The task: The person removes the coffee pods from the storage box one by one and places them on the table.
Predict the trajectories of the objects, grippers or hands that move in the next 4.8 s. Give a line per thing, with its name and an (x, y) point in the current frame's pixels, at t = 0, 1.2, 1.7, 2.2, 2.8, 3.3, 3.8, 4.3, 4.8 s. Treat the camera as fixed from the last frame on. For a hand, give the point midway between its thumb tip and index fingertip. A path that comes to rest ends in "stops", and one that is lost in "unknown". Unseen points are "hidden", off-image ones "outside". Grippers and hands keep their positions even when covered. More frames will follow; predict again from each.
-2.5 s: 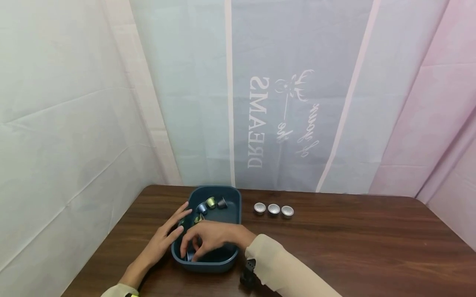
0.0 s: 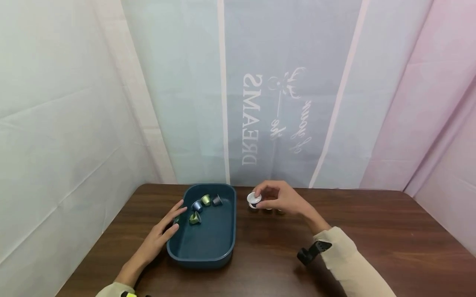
blue coffee pod: (254, 200) (298, 205) (296, 209) stops
right hand: (261, 204) (303, 209) (302, 213) (301, 215) (302, 214) (302, 214) (302, 213) (298, 202) (267, 196)

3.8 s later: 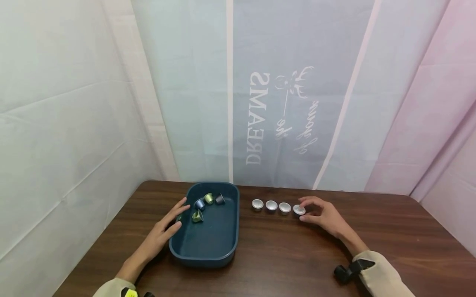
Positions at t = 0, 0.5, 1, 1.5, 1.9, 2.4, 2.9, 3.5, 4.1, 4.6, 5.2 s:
green coffee pod: (197, 217) (197, 217) (197, 217) (197, 217) (197, 217) (197, 217) (197, 217) (198, 223) (197, 228) (197, 251) (199, 254)
left hand: (186, 217) (186, 216) (185, 217) (186, 217) (185, 216) (185, 216) (185, 216) (185, 216) (185, 216) (185, 233) (186, 234)
right hand: (306, 215) (303, 204) (271, 196) (233, 203) (209, 209) (198, 213) (197, 219) (199, 227) (198, 232) (197, 252) (199, 256)

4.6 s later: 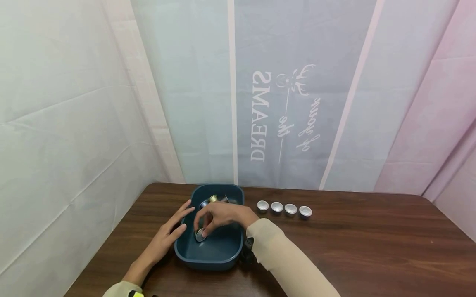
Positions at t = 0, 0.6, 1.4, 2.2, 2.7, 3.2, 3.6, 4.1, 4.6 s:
green coffee pod: (201, 235) (203, 238) (219, 212) (245, 196) (260, 202) (266, 211) (266, 220) stops
right hand: (201, 236) (202, 239) (221, 213) (247, 198) (263, 202) (270, 211) (270, 220) stops

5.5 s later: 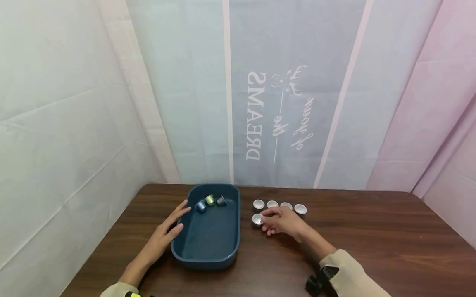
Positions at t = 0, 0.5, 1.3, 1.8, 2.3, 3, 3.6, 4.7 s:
blue coffee pod: (201, 206) (201, 206) (201, 206) (201, 206) (200, 206) (200, 206) (200, 214) (201, 219)
right hand: (264, 220) (265, 205) (222, 194) (203, 198) (202, 201) (202, 207) (200, 217) (201, 222)

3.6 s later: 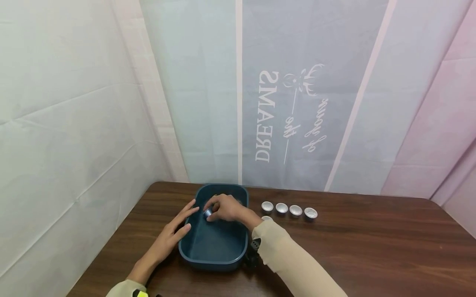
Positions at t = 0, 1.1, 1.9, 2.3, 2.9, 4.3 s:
blue coffee pod: (208, 214) (209, 219) (223, 206) (238, 202) (262, 204) (282, 224)
right hand: (207, 218) (208, 223) (224, 210) (239, 206) (266, 207) (286, 230)

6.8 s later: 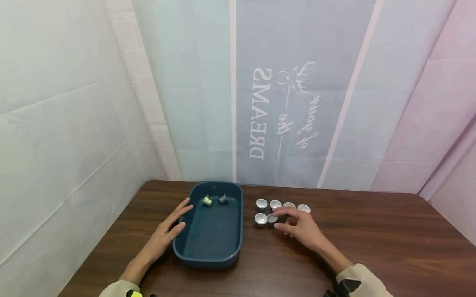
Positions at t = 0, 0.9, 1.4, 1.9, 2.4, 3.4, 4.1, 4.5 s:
green coffee pod: (207, 200) (207, 200) (207, 200) (207, 200) (207, 200) (206, 201) (205, 212) (205, 213)
right hand: (278, 223) (282, 227) (267, 209) (232, 198) (209, 195) (203, 204) (202, 215) (202, 217)

